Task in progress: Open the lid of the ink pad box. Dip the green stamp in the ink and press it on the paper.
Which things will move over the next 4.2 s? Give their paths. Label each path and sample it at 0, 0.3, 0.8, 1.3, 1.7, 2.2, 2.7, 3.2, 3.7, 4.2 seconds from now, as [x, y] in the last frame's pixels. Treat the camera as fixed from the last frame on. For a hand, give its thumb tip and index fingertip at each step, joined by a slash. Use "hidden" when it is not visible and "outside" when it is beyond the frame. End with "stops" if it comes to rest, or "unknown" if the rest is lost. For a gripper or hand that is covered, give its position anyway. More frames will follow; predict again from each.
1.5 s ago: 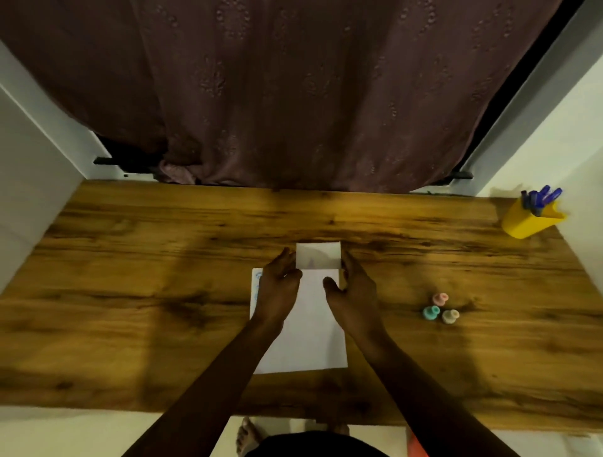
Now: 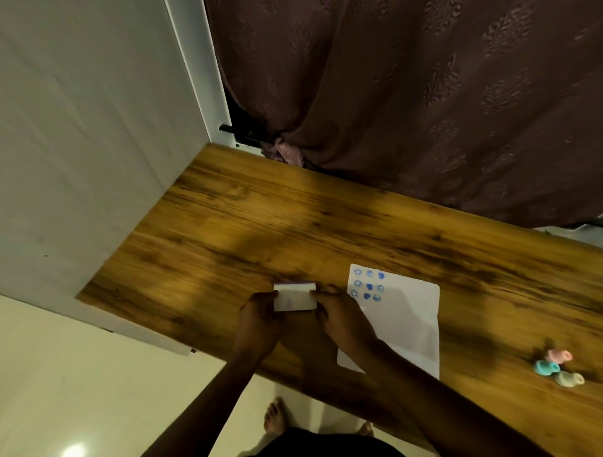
green stamp: [546, 368] [546, 368] [546, 368] [546, 368] [546, 368] [546, 368] [548, 368] [549, 368] [543, 352] [524, 343]
left hand: [278, 316]/[273, 295] [280, 312]/[277, 291] [277, 317]/[269, 288] [279, 312]/[267, 287] [282, 312]/[270, 288] [345, 306]/[339, 282] [463, 349]/[467, 322] [497, 370]/[495, 340] [533, 365]/[521, 332] [517, 346]/[531, 334]
right hand: [317, 308]/[311, 290] [313, 305]/[309, 290] [313, 282]/[307, 276] [312, 263]/[306, 259] [314, 267]/[309, 261] [379, 287]/[374, 280] [510, 348]/[507, 335] [561, 376]/[553, 356] [562, 354]/[563, 346] [550, 343]/[541, 342]

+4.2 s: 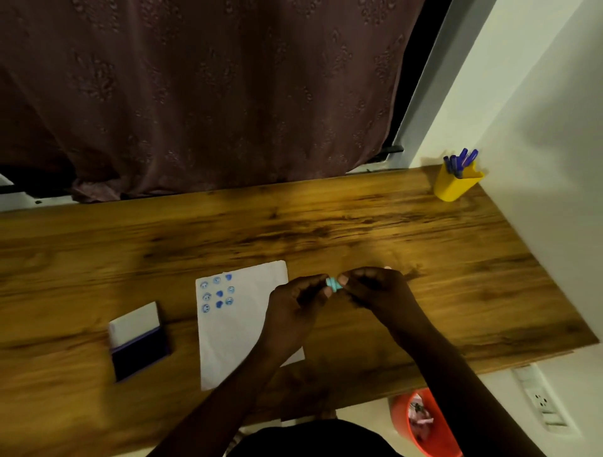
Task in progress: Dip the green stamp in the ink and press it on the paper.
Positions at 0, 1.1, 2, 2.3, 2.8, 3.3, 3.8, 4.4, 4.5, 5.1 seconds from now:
green stamp: [334, 284] [141, 343] [130, 359] [149, 335] [206, 316] [207, 320] [212, 306] [234, 333] [242, 337] [288, 314]
green stamp cap: [329, 282] [77, 354] [80, 366] [92, 360] [109, 360] [113, 358] [139, 343] [216, 339] [227, 343] [278, 319]
left hand: [328, 290]/[330, 276] [76, 358]/[80, 348] [78, 371]/[81, 358] [89, 364]/[92, 353] [106, 367]/[106, 351] [110, 366]/[108, 350] [143, 351]/[136, 340] [215, 342]/[211, 322] [224, 343]/[223, 324] [274, 329]/[273, 308]
right hand: [342, 277]/[340, 278] [135, 347]/[132, 335] [131, 358]/[127, 341] [146, 343]/[143, 322] [200, 329]/[205, 306] [202, 330]/[207, 306] [204, 312]/[214, 298] [235, 338]/[235, 321] [243, 343]/[240, 326] [289, 319]/[286, 305]

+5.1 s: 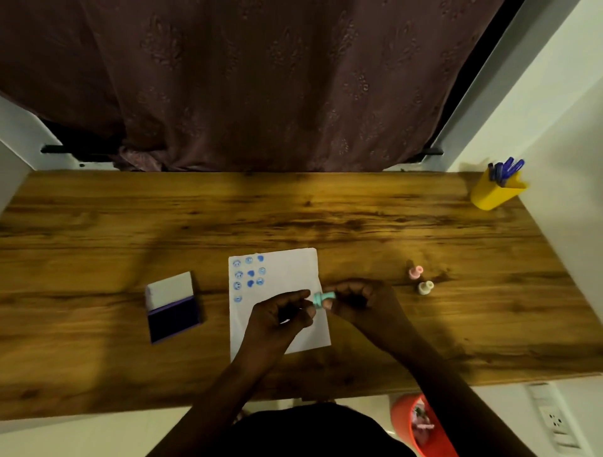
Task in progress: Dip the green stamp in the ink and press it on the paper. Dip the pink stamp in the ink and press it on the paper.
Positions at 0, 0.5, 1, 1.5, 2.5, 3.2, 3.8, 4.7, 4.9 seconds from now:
green stamp: [324, 298] [358, 247] stops
pink stamp: [416, 272] [416, 272] [415, 271] [413, 270] [274, 293] [172, 310] [168, 318] [254, 289] [251, 292]
pink stamp cap: hidden hidden hidden hidden [265, 295] [116, 331] [103, 340] [142, 326] [144, 326]
left hand: [310, 310]/[312, 290] [307, 311]/[310, 300] [319, 309]/[326, 299] [333, 305]/[339, 298] [265, 301]/[255, 274] [115, 334]/[121, 327] [104, 344]/[109, 336] [140, 334]/[143, 321] [144, 333]/[148, 320]
right hand: [327, 302]/[324, 289] [361, 252]/[357, 242] [391, 250]/[387, 236] [415, 266]/[414, 258] [279, 295]/[276, 282] [164, 311]/[163, 300] [160, 319]/[160, 310] [245, 298]/[251, 283] [243, 300]/[250, 283]

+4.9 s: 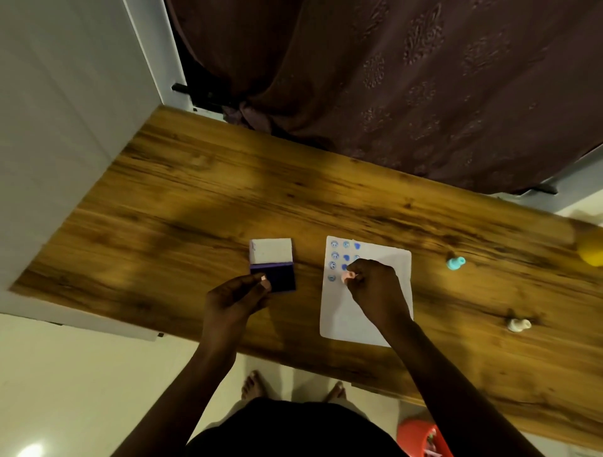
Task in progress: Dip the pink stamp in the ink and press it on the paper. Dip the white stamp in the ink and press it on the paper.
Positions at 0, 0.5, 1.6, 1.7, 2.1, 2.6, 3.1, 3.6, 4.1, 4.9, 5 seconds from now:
pink stamp: [348, 276] [346, 277] [403, 322] [411, 323] [436, 325] [484, 273] [473, 266] stops
white stamp: [519, 325] [519, 325] [519, 325] [519, 325] [519, 325] hidden hidden hidden [524, 323] [435, 296] [422, 296]
pink stamp cap: [263, 278] [268, 279] [389, 316] [400, 318] [430, 323] hidden hidden hidden hidden hidden hidden
white stamp cap: hidden hidden hidden hidden hidden hidden hidden hidden hidden [427, 295] [414, 295]
left hand: [264, 285]/[264, 274] [268, 286]/[268, 275] [387, 323]/[394, 311] [401, 324]/[403, 312] [431, 330]/[434, 314] [433, 320]/[442, 308] [427, 323]/[431, 313] [437, 323]/[446, 314] [441, 325]/[447, 317] [427, 307]/[421, 287] [415, 305]/[407, 285]
right hand: [342, 281]/[350, 268] [339, 279]/[346, 266] [406, 329]/[405, 314] [415, 329]/[414, 314] [448, 324]/[439, 321] [486, 272]/[488, 271] [475, 266]/[474, 264] [487, 272]/[488, 260] [519, 323]/[519, 323] [440, 294]/[436, 288] [426, 293]/[422, 289]

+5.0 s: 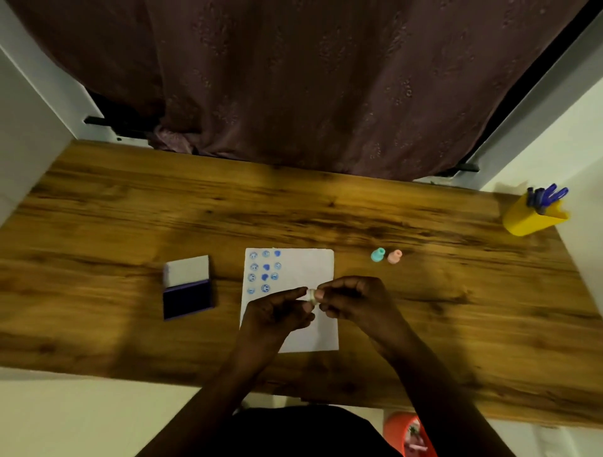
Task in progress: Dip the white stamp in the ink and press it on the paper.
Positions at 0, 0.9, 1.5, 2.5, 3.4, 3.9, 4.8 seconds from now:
white stamp: [314, 296] [203, 292] [173, 299] [245, 265] [272, 284] [285, 263] [325, 319]
white stamp cap: [309, 296] [179, 300] [132, 301] [161, 299] [192, 295] [202, 292] [313, 317]
left hand: [307, 307]/[305, 287] [177, 308]/[184, 297] [132, 307]/[139, 301] [157, 306]/[165, 295] [190, 302]/[190, 288] [202, 300]/[202, 287] [314, 326]/[317, 311]
right hand: [319, 293]/[317, 289] [212, 295]/[210, 284] [186, 298]/[179, 289] [249, 266]/[251, 255] [270, 289]/[274, 275] [286, 265]/[293, 258] [325, 325]/[325, 310]

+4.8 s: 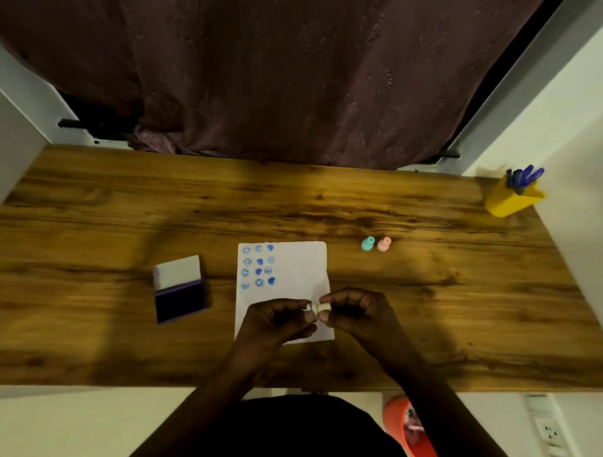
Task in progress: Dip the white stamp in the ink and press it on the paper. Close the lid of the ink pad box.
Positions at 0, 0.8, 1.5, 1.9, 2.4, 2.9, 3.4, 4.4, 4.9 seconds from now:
white stamp: [321, 308] [356, 292] [382, 254] stops
white stamp cap: [309, 307] [350, 293] hidden hidden hidden hidden hidden hidden hidden
left hand: [310, 316]/[313, 301] [343, 308]/[341, 289] [336, 307]/[338, 296] [335, 304]/[337, 293] [304, 293]/[306, 282] [208, 288]/[208, 281] [134, 296]/[129, 283] [143, 291]/[150, 281] [150, 293]/[157, 279]
right hand: [322, 314]/[321, 300] [360, 293]/[359, 285] [385, 253]/[381, 245] [381, 257]/[380, 244] [366, 264]/[364, 256] [266, 274]/[267, 267] [205, 268]/[210, 263] [203, 272]/[199, 264] [203, 273]/[201, 268]

